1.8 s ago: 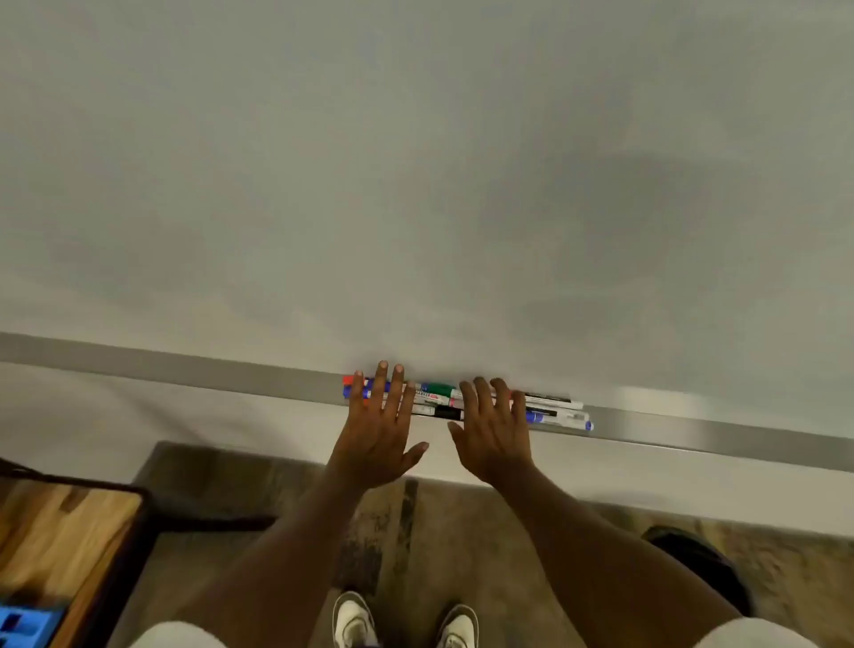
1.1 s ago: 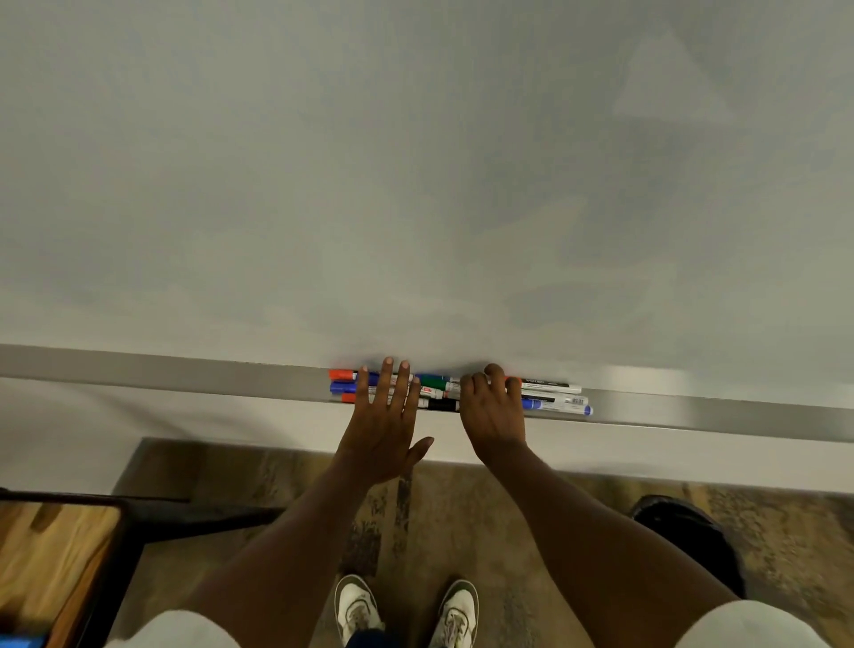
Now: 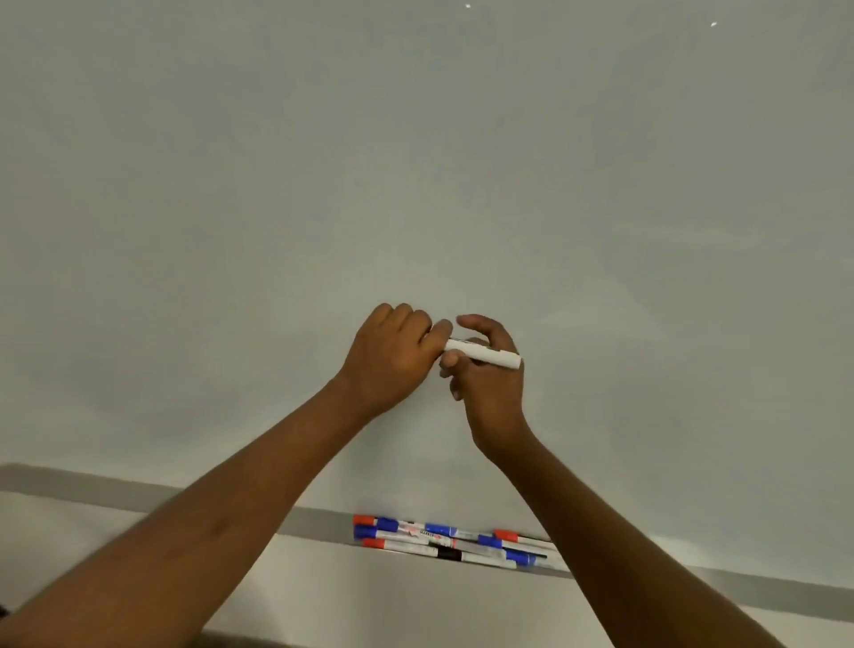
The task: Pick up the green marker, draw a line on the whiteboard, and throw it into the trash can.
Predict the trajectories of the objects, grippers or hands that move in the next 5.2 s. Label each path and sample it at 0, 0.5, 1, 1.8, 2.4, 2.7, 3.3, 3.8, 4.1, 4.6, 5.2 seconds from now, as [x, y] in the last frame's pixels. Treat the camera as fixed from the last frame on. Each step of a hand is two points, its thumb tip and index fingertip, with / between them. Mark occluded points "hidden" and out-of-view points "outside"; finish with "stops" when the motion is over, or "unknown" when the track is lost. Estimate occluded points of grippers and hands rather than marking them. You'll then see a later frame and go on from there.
green marker with black label: [467, 350] [480, 290] [484, 276] [510, 165] [493, 140] [473, 149] [521, 252] [491, 275] [490, 310] [520, 376] [573, 485]
left hand: [440, 326]/[438, 317] [438, 252]/[451, 245] [457, 244]/[418, 246] [426, 146]/[365, 114] [423, 123]/[373, 24] [419, 119]/[372, 17] [389, 106]/[378, 40] [416, 217]/[411, 164] [436, 275]/[427, 227] [481, 332]/[467, 274] [534, 423]/[532, 377]
right hand: [434, 353]/[459, 322] [442, 243]/[455, 285] [442, 219]/[448, 257] [474, 99]/[484, 110] [460, 94]/[472, 81] [445, 100]/[458, 121] [505, 208]/[504, 225] [465, 241]/[465, 249] [462, 278]/[467, 285] [490, 339]/[513, 333] [554, 440]/[577, 434]

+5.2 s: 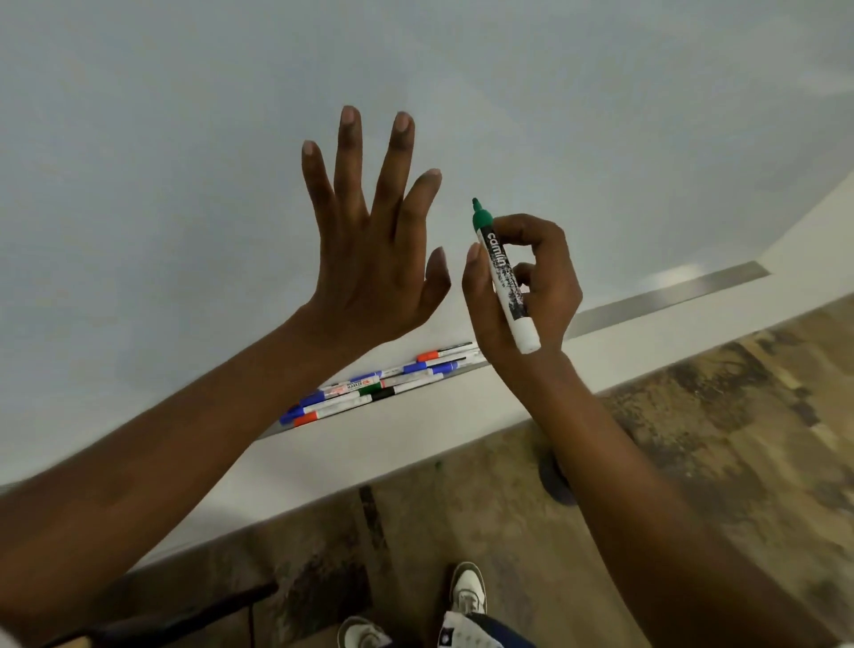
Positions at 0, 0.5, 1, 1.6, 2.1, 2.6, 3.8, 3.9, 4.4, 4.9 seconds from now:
green marker with black label: [507, 281] [557, 331] [605, 384] [553, 483] [465, 488] [440, 482] [446, 498] [452, 493] [467, 484] [469, 479]
green marker cap: hidden hidden hidden [442, 466] [442, 466] [442, 466] [454, 485] [461, 479] [477, 470] [477, 472]
left hand: [445, 229]/[431, 167] [545, 291]/[519, 215] [595, 359]/[585, 307] [532, 451]/[521, 426] [451, 479]/[433, 469] [441, 480]/[440, 476] [443, 503]/[440, 483] [450, 498]/[445, 479] [465, 492]/[459, 480] [466, 489]/[461, 474]
right hand: [479, 237]/[498, 223] [532, 298]/[555, 286] [583, 358]/[581, 352] [532, 468]/[537, 457] [466, 496]/[469, 483] [444, 499]/[445, 495] [456, 480]/[453, 480] [464, 474]/[461, 476] [482, 467]/[480, 469] [481, 467]/[479, 467]

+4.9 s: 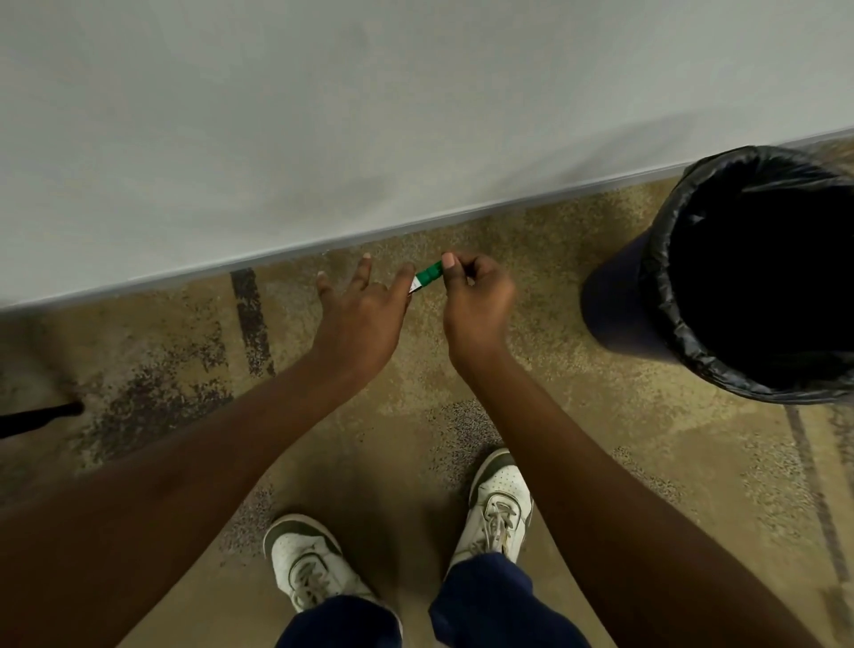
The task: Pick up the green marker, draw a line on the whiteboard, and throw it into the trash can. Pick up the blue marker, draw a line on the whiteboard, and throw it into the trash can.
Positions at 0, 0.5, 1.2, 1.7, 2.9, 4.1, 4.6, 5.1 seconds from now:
green marker with black label: [414, 285] [469, 258] [805, 281] hidden hidden hidden hidden hidden
green marker cap: [434, 271] [487, 237] outside hidden hidden hidden hidden hidden
left hand: [401, 306]/[395, 271] [444, 281]/[447, 259] [778, 292]/[780, 176] outside unknown
right hand: [446, 257]/[441, 257] [507, 228]/[492, 223] outside outside unknown

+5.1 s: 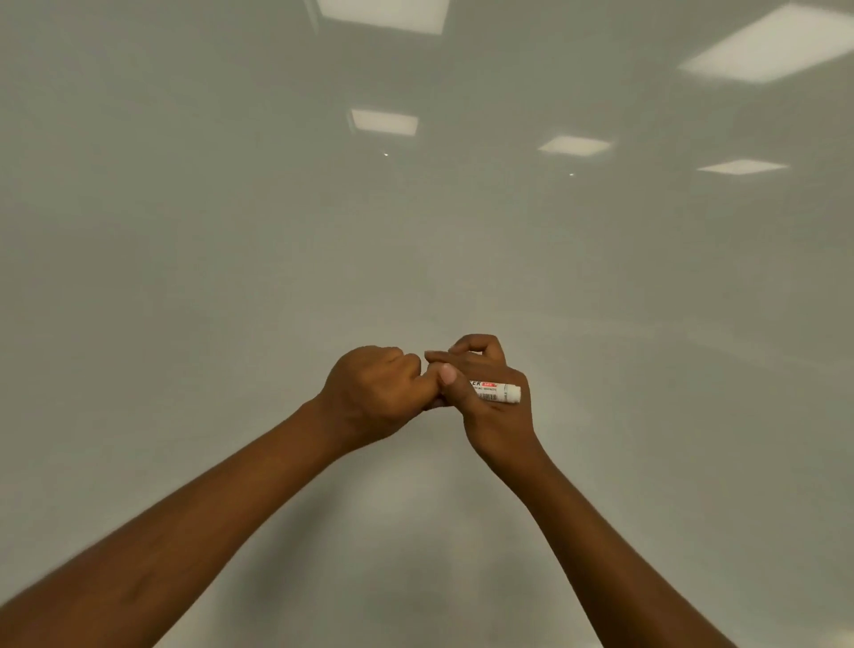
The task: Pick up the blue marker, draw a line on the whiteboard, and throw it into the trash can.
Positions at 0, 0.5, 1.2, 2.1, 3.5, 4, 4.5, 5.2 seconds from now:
blue marker with white barrel: [467, 389] [516, 324] [512, 320] [458, 347] [434, 364] [466, 427] [537, 496] [625, 598]
left hand: [447, 373]/[423, 369] [378, 282]/[400, 254] [414, 301]/[383, 243] [432, 370]/[400, 274] [397, 321]/[365, 324] [439, 425]/[434, 384] [503, 452]/[489, 456] [632, 593]/[579, 585]
right hand: [438, 359]/[423, 361] [503, 293]/[493, 294] [499, 293]/[496, 311] [438, 333]/[438, 330] [422, 342]/[411, 349] [439, 400]/[433, 415] [502, 466]/[481, 495] [618, 636]/[621, 586]

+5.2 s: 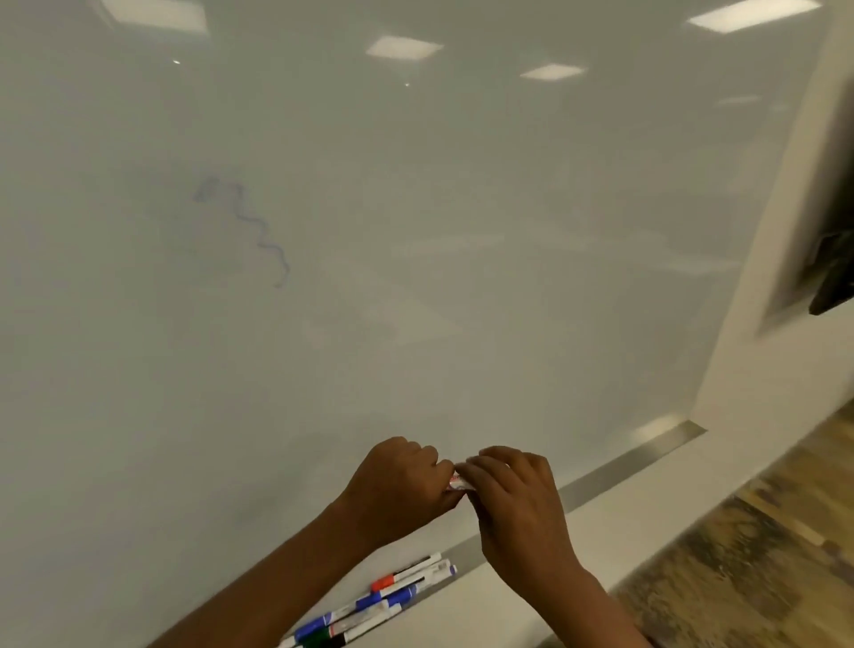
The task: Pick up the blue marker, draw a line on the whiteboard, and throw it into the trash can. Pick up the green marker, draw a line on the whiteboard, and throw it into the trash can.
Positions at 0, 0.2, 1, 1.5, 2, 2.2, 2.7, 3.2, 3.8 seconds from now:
blue marker with white barrel: [459, 482] [519, 492] outside [632, 645] hidden hidden hidden hidden hidden
green marker with faded white barrel: [344, 624] [344, 624] [344, 624] [344, 624] [344, 624] [344, 624] [344, 624] [338, 629] [291, 588]
left hand: [465, 475]/[423, 486] [516, 488]/[490, 497] outside outside/[570, 632] [523, 577]/[505, 548] [451, 592]/[435, 557] outside outside [287, 614]/[263, 569]
right hand: [460, 515]/[456, 473] [527, 520]/[517, 481] outside [639, 647]/[648, 641] [532, 586]/[527, 551] [465, 600]/[453, 559] outside/[336, 633] outside/[346, 631] outside/[286, 603]

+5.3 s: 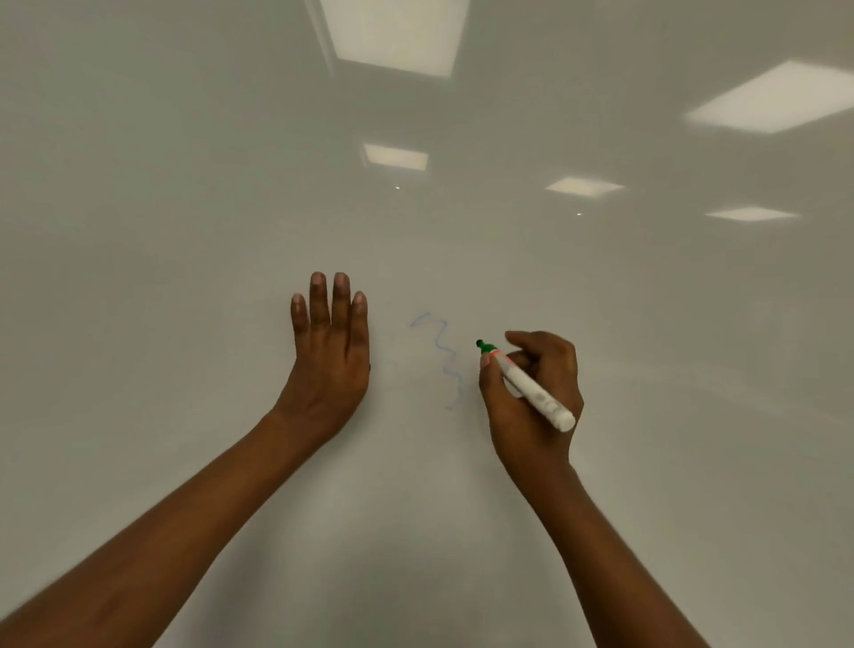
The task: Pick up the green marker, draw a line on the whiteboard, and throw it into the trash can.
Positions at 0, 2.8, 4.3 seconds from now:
green marker with faded white barrel: [526, 386] [545, 640] outside
left hand: [329, 326]/[345, 279] [500, 634]/[511, 555] outside
right hand: [487, 354]/[503, 345] outside/[572, 588] outside

